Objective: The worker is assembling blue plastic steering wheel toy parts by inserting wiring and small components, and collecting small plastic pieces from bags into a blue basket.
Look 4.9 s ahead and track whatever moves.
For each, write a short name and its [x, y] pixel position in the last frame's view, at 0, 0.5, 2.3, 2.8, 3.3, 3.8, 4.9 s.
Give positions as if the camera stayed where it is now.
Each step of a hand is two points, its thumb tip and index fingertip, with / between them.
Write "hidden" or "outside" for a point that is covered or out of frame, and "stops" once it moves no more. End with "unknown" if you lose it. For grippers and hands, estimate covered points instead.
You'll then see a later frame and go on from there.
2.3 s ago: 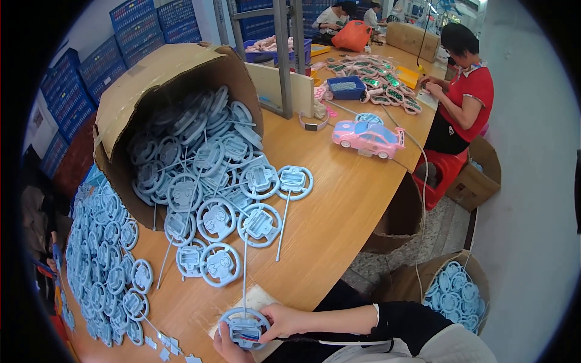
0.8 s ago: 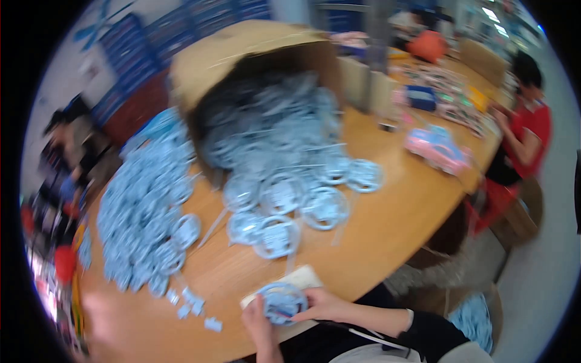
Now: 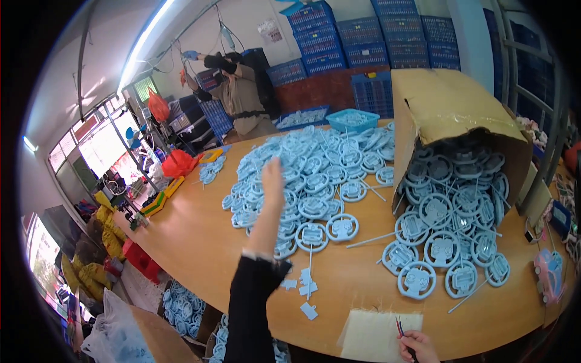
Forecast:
blue toy steering wheel with antenna: [417, 280] [417, 280] [417, 280] [417, 280] [417, 280] [412, 279] [391, 307]
test probe cable with red and blue leads: [408, 346] [405, 339] [401, 346] [429, 343] [433, 343] [433, 343] [399, 341]
right hand: [405, 339]/[402, 337] [407, 337]/[402, 335] [397, 338]/[393, 337] [428, 332]/[424, 331] [433, 329]/[428, 332] [433, 332]/[428, 333] [392, 329]/[404, 323]

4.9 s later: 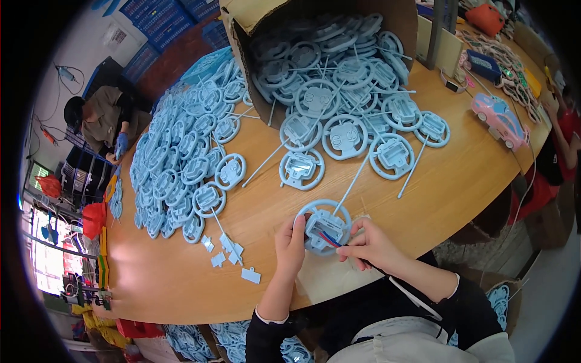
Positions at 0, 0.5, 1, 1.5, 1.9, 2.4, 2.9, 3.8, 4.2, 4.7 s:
test probe cable with red and blue leads: [360, 258] [363, 258] [365, 256] [366, 257] [364, 257] [358, 253] [359, 250] [349, 252] stops
left hand: [299, 216]/[310, 216] [302, 216]/[314, 216] [307, 217]/[319, 218] [309, 220]/[319, 220] [308, 219]/[318, 219] [303, 218]/[314, 217] [328, 234]/[315, 215] [298, 222]/[302, 212] [291, 218]/[303, 218] [291, 218]/[304, 219]
right hand: [341, 250]/[352, 235] [347, 254]/[358, 238] [348, 251]/[361, 235] [343, 249]/[354, 231] [339, 247]/[343, 231] [338, 242]/[334, 238] [339, 242]/[333, 237] [330, 241]/[329, 232] stops

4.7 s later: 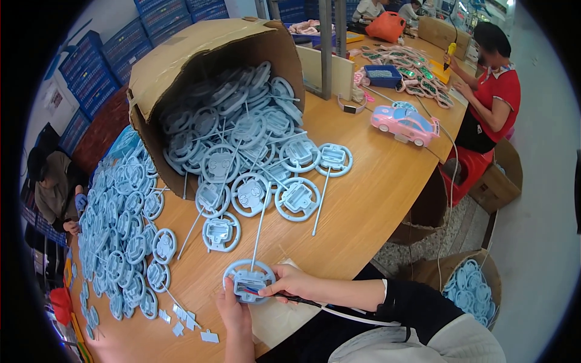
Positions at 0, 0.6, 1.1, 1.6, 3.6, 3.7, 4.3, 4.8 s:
blue toy steering wheel with antenna: [249, 281] [251, 280] [227, 285] [87, 251] hidden hidden hidden hidden
blue toy steering wheel with antenna: [221, 231] [221, 231] [221, 231] [221, 231] [252, 269] [253, 269] [257, 266] [253, 263]
test probe cable with red and blue leads: [283, 296] [283, 293] [291, 294] [293, 290] [299, 286] [300, 285] [300, 283] [294, 279]
left hand: [223, 279]/[236, 276] [226, 277]/[238, 273] [207, 284]/[216, 281] [78, 266]/[83, 255] [267, 284]/[243, 260] [269, 283]/[245, 260] [274, 283]/[248, 257] [245, 270]/[230, 254]
right hand: [260, 291]/[259, 285] [262, 290]/[263, 284] [272, 292]/[271, 284] [280, 289]/[274, 287] [277, 284]/[284, 265] [278, 283]/[285, 263] [279, 280]/[285, 253] [270, 278]/[270, 259]

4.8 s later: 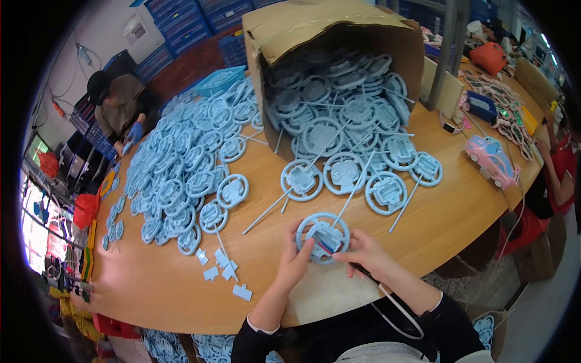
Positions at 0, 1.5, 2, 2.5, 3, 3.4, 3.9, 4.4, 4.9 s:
blue toy steering wheel with antenna: [322, 238] [312, 237] [314, 237] [316, 236] [311, 239] [311, 236] [222, 255] [151, 154] hidden
test probe cable with red and blue leads: [355, 266] [338, 264] [341, 263] [342, 261] [336, 264] [334, 260] [347, 263] [348, 265] [342, 258]
left hand: [312, 242]/[303, 222] [295, 234]/[302, 228] [293, 231]/[304, 229] [293, 232]/[306, 230] [283, 235]/[298, 233] [286, 230]/[301, 227] [200, 248]/[211, 246] [131, 162]/[139, 165] [314, 188]/[285, 166]
right hand: [336, 257]/[338, 240] [320, 253]/[321, 248] [321, 255]/[323, 247] [321, 255]/[323, 246] [318, 256]/[317, 246] [317, 251]/[318, 243] [331, 261]/[330, 254] [333, 256]/[332, 253] [330, 250]/[328, 247]

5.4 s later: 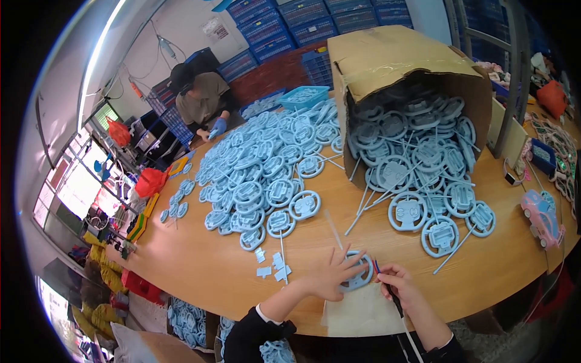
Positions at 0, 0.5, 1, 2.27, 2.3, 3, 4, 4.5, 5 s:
test probe cable with red and blue leads: [389, 289] [382, 298] [378, 295] [383, 295] [383, 294] [384, 295] [377, 290] [372, 290] [382, 291]
left hand: [342, 295]/[363, 264] [347, 277]/[341, 264] [334, 256]/[341, 252] [343, 256]/[349, 254] [342, 256]/[349, 253] [343, 255]/[352, 254] [337, 255]/[352, 256] [333, 255]/[349, 255] [342, 256]/[356, 257]
right hand: [382, 276]/[381, 272] [370, 290]/[370, 284] [367, 288]/[370, 287] [368, 288]/[374, 279] [367, 288]/[374, 279] [368, 285]/[372, 273] [363, 281]/[365, 277] [360, 282]/[362, 277] [365, 282]/[370, 277]

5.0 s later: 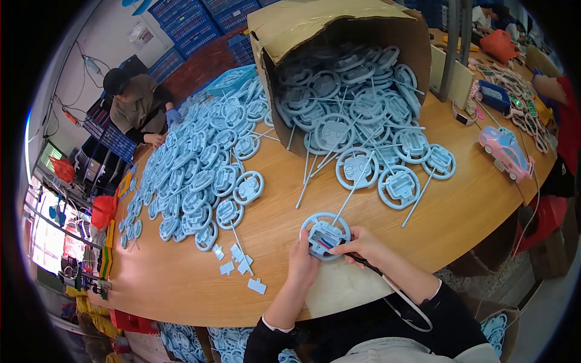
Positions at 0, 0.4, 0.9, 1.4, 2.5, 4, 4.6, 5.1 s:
left hand: [301, 230]/[316, 228] [303, 232]/[318, 231] [301, 232]/[316, 232] [293, 234]/[308, 231] [319, 239]/[316, 227] [322, 239]/[317, 224] [308, 237]/[308, 226] [300, 234]/[307, 227]
right hand: [333, 252]/[337, 245] [334, 253]/[337, 245] [334, 253]/[336, 248] [325, 253]/[327, 249] [334, 250]/[333, 246] [334, 250]/[335, 244] [328, 249]/[325, 241] [326, 248]/[325, 242]

